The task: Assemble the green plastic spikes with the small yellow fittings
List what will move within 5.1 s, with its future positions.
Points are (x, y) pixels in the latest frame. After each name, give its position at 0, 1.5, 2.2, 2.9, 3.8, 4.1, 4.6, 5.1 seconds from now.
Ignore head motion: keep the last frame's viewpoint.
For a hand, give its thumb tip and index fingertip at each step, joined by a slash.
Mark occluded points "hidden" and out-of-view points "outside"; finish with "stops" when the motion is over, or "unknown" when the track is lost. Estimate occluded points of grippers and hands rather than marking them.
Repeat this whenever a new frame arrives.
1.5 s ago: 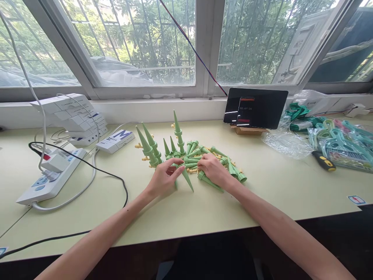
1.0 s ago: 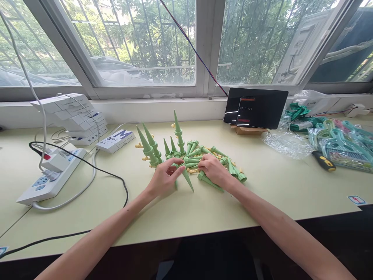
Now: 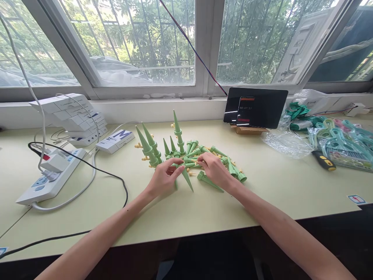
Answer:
small yellow valve fitting: (199, 163) (189, 171) stops
right hand: (200, 161)/(198, 165) (193, 171)/(193, 176) (193, 172)/(193, 176) (193, 172)/(194, 177) (194, 168)/(192, 172) (193, 169)/(194, 175) stops

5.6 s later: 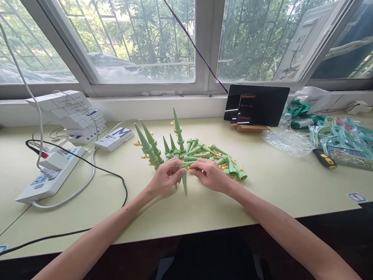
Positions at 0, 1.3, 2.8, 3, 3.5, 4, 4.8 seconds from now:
right hand: (191, 171)/(190, 173) (194, 169)/(191, 170) (194, 171)/(195, 173) (194, 171)/(195, 174) (194, 171)/(195, 174) (192, 171)/(194, 173) (194, 168)/(199, 178)

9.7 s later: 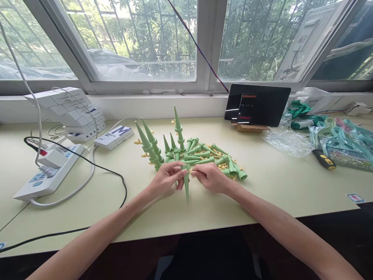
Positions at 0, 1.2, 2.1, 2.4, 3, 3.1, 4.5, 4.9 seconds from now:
left hand: (187, 172)/(189, 169) (188, 172)/(189, 170) (189, 170)/(188, 170) (189, 170)/(188, 169) (189, 175)/(182, 181) (189, 177)/(183, 181) (179, 164)/(179, 167) (180, 164)/(179, 168)
right hand: (193, 172)/(199, 180) (192, 172)/(200, 180) (191, 173)/(198, 181) (192, 173)/(197, 179) (198, 161)/(199, 168) (198, 162)/(199, 168) (195, 166)/(194, 167) (194, 170)/(190, 168)

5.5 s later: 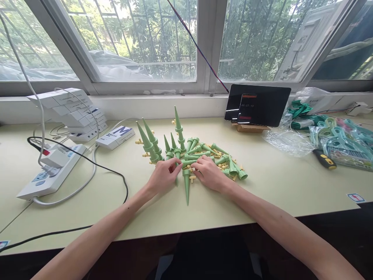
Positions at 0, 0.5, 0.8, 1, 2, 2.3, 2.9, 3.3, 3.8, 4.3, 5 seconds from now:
left hand: (182, 165)/(181, 168) (183, 166)/(182, 170) (183, 166)/(182, 170) (183, 165)/(182, 169) (187, 170)/(186, 170) (189, 172)/(188, 173) (188, 169)/(186, 171) (186, 167)/(185, 171) (188, 171)/(188, 176) (189, 173)/(187, 171) (187, 173)/(186, 174)

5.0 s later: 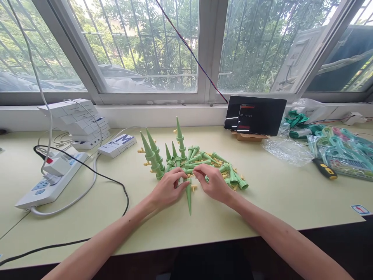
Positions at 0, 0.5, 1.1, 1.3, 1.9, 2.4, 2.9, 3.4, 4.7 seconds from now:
green plastic spike: (189, 195) (188, 188) (187, 183) stops
small yellow valve fitting: (195, 188) (193, 181) (192, 178) (192, 178) stops
left hand: (188, 182)/(188, 182) (187, 177)/(187, 177) (184, 174)/(183, 176) (185, 175)/(183, 177) (186, 178)/(186, 177) (187, 178)/(186, 177) (186, 177)/(186, 177) (186, 178)/(186, 178) (185, 176)/(187, 174)

